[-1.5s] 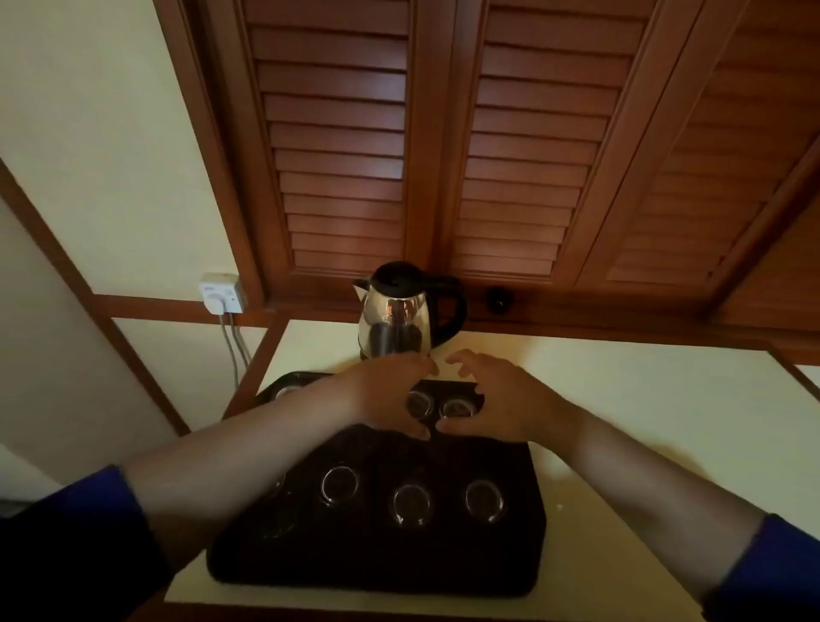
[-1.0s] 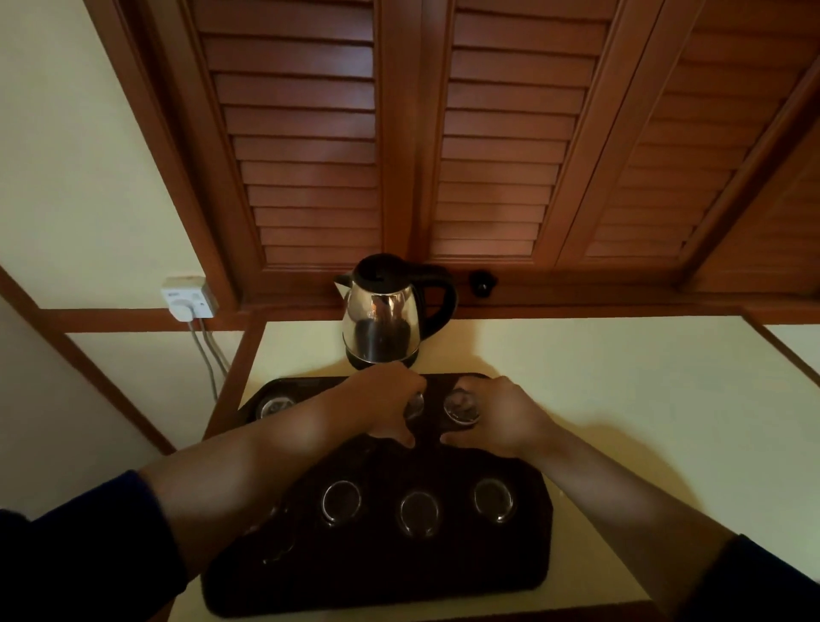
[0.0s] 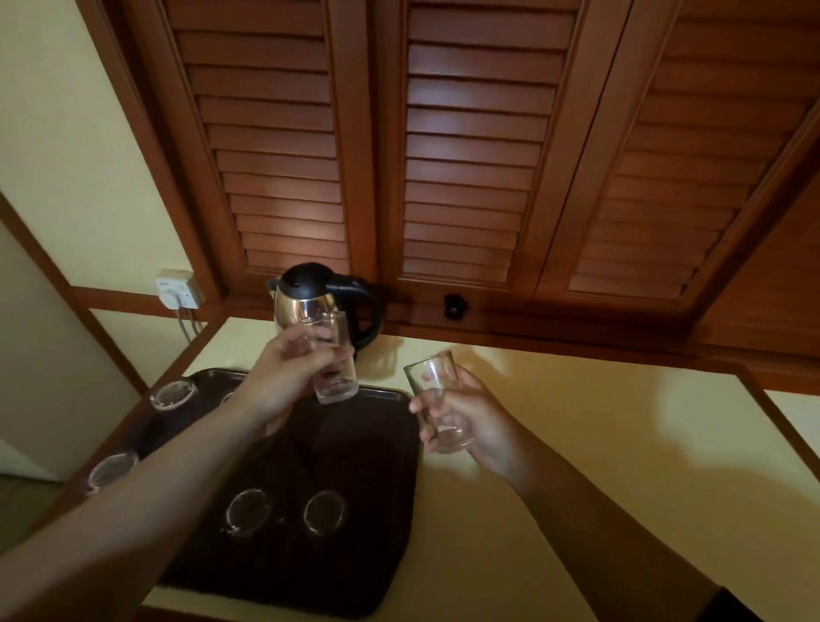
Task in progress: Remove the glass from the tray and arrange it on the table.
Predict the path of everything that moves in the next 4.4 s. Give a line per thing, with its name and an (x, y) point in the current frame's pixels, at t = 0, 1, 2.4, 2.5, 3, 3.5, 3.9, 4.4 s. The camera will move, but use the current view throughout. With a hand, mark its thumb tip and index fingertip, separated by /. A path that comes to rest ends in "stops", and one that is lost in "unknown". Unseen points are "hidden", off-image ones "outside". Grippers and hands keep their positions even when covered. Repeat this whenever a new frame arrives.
clear drinking glass: (332, 359) (482, 369) (473, 375) stops
clear drinking glass: (441, 403) (550, 379) (554, 387) stops
clear drinking glass: (176, 399) (176, 399) (176, 399) (176, 399) (176, 399) (190, 409) (194, 373) (275, 319)
clear drinking glass: (238, 408) (238, 408) (238, 408) (238, 408) (238, 408) (236, 410) (254, 398) (388, 359)
left hand: (345, 354)/(339, 337) (507, 389)/(488, 369) (394, 362)/(387, 307) (344, 357)/(341, 307) (198, 387)/(219, 354) (183, 431)/(226, 400) (201, 375)/(206, 359) (262, 335)/(301, 323)
right hand: (423, 411)/(416, 376) (523, 387)/(544, 374) (447, 360)/(468, 308) (387, 370)/(407, 312) (214, 399)/(242, 338) (215, 441)/(221, 389) (238, 407)/(261, 377) (374, 351)/(405, 353)

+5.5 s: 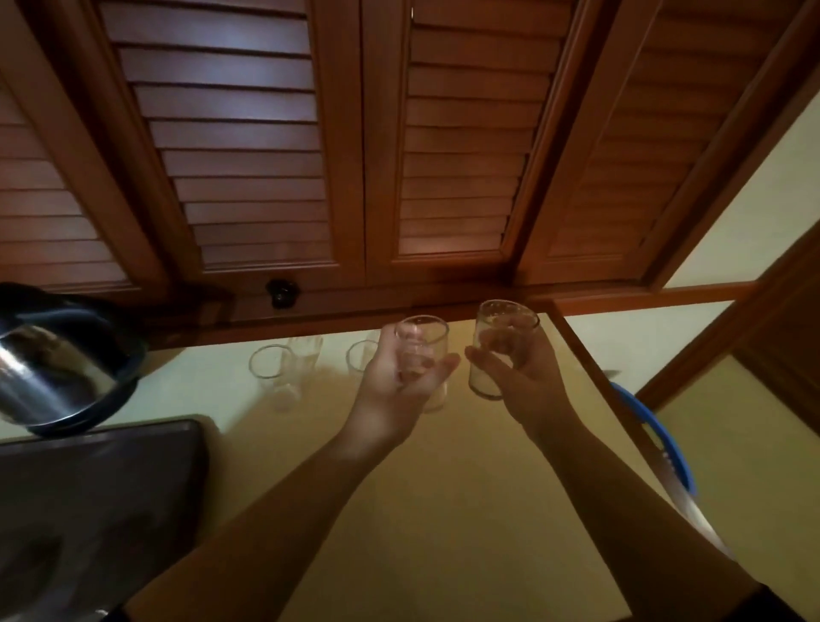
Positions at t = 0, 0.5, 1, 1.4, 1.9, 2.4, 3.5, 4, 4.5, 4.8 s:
clear drinking glass: (423, 359) (445, 357) (445, 357) (451, 358) stops
clear drinking glass: (501, 349) (514, 345) (521, 350) stops
left hand: (454, 356)/(427, 336) (474, 361)/(441, 348) (472, 366)/(442, 346) (476, 369)/(448, 347) (499, 389)/(437, 322) (347, 466)/(304, 382) outside outside outside outside
right hand: (466, 349)/(486, 322) (489, 357)/(505, 333) (497, 366)/(512, 338) (499, 367)/(517, 343) (535, 366)/(558, 306) (379, 441)/(372, 355) outside outside outside outside

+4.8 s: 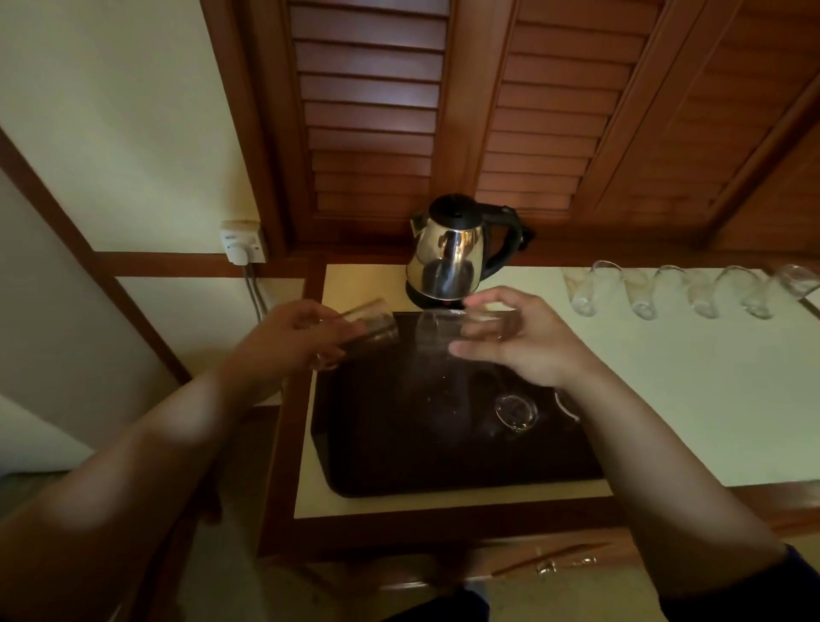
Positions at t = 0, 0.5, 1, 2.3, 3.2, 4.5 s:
clear drinking glass: (355, 333) (457, 305) (673, 304) (660, 375) stops
clear drinking glass: (459, 333) (597, 313) (770, 313) (736, 369) (747, 370) (747, 370)
clear drinking glass: (515, 412) (515, 412) (515, 412) (515, 412) hidden (484, 340)
clear drinking glass: (568, 404) (568, 404) (568, 404) (568, 404) (568, 404) (652, 342)
left hand: (361, 325)/(353, 321) (472, 293)/(479, 278) (715, 304)/(668, 283) (686, 386)/(670, 365) (685, 332)/(645, 286) (503, 344)/(487, 319)
right hand: (452, 352)/(461, 307) (592, 332)/(553, 280) (737, 307)/(729, 271) (707, 386)/(717, 367) (692, 375)/(677, 288) (688, 341)/(644, 337)

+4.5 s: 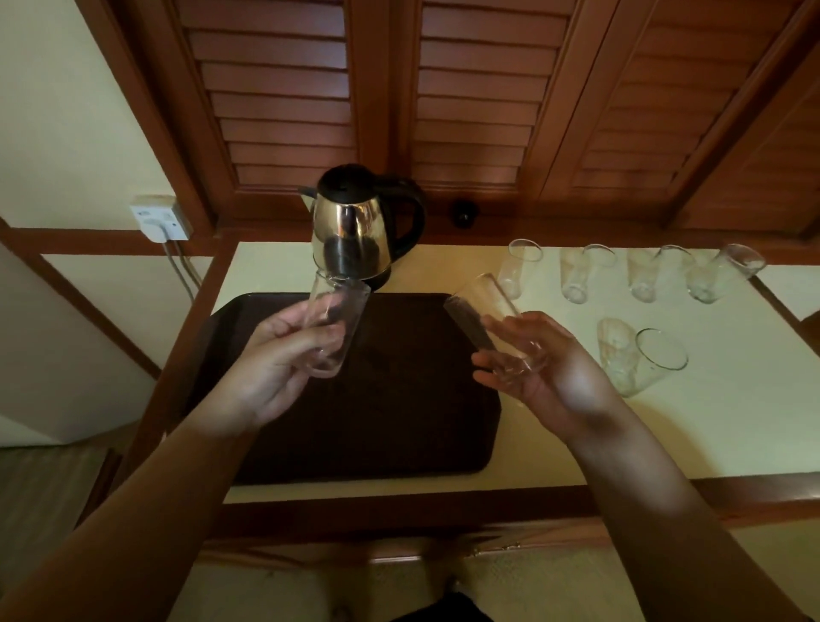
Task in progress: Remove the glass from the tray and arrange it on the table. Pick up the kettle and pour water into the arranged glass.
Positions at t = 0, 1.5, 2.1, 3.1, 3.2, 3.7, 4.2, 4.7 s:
clear drinking glass: (332, 324) (753, 362) (767, 363) stops
clear drinking glass: (495, 328) (804, 358) (810, 367) stops
left hand: (342, 329)/(349, 301) (788, 385)/(744, 355) (810, 408)/(754, 335) (629, 223)/(606, 210) (562, 215)/(556, 208) (392, 195)/(418, 211) (318, 188)/(325, 190) (333, 204)/(326, 208)
right hand: (506, 328)/(500, 323) (780, 373)/(785, 353) outside/(810, 321) (703, 227)/(692, 200) (664, 223)/(648, 200) (557, 192)/(528, 190) (443, 158)/(437, 153) (392, 180)/(391, 187)

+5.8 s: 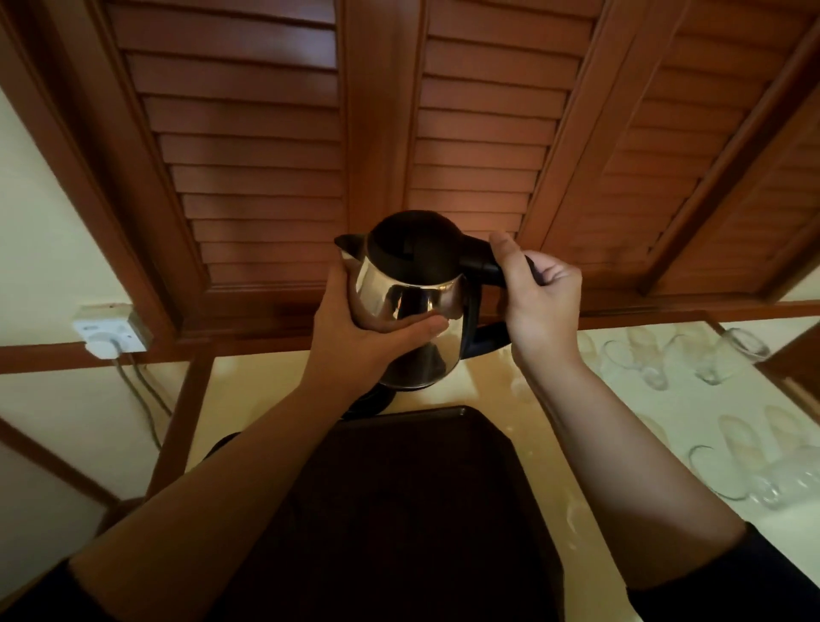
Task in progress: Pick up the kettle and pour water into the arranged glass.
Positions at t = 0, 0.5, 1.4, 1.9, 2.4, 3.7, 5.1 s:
steel electric kettle with black handle: (410, 300) (665, 393) outside (803, 606) (811, 612) (809, 614) (819, 621)
left hand: (435, 329)/(390, 258) (733, 443)/(637, 316) outside/(788, 519) (813, 615)/(741, 522) outside/(753, 543) outside/(737, 537) outside/(747, 540)
right hand: (499, 234)/(492, 294) outside/(807, 400) outside outside outside outside outside

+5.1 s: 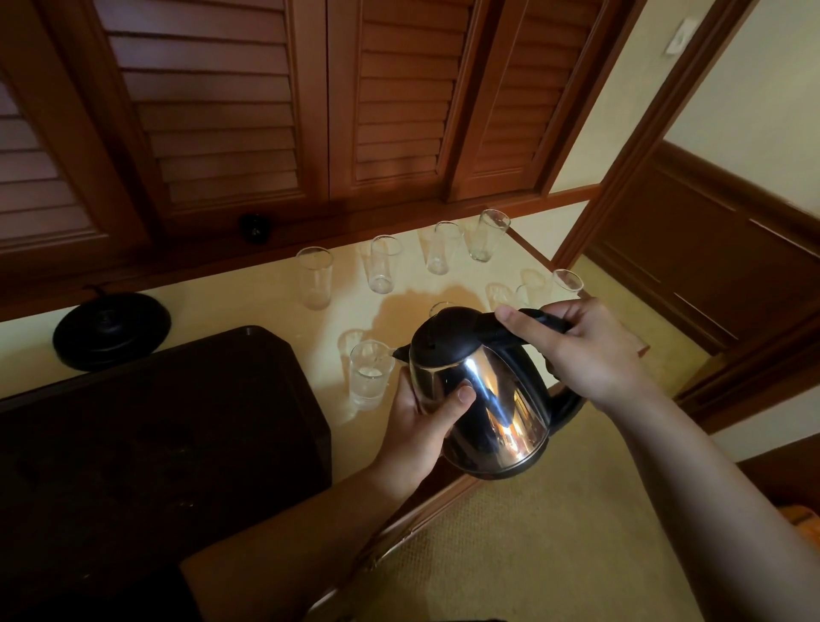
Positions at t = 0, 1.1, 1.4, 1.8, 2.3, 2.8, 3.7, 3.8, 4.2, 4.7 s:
steel electric kettle with black handle: (475, 391) (548, 361) (563, 351) (553, 343) (553, 338) (559, 338) (567, 337) (566, 337) (566, 336) (561, 329)
left hand: (480, 388)/(448, 356) (542, 358)/(517, 327) (559, 333)/(530, 337) (535, 331)/(510, 318) (536, 324)/(507, 310) (555, 322)/(511, 314) (560, 318)/(522, 314) (557, 318)/(521, 313) (543, 322)/(524, 313) (547, 323)/(518, 303)
right hand: (511, 312)/(517, 348) (609, 285)/(594, 328) (601, 272)/(602, 315) (580, 261)/(610, 305) (575, 254)/(607, 296) (577, 254)/(611, 295) (582, 254)/(625, 293) (582, 256)/(624, 291) (580, 253)/(626, 287) (591, 252)/(613, 294)

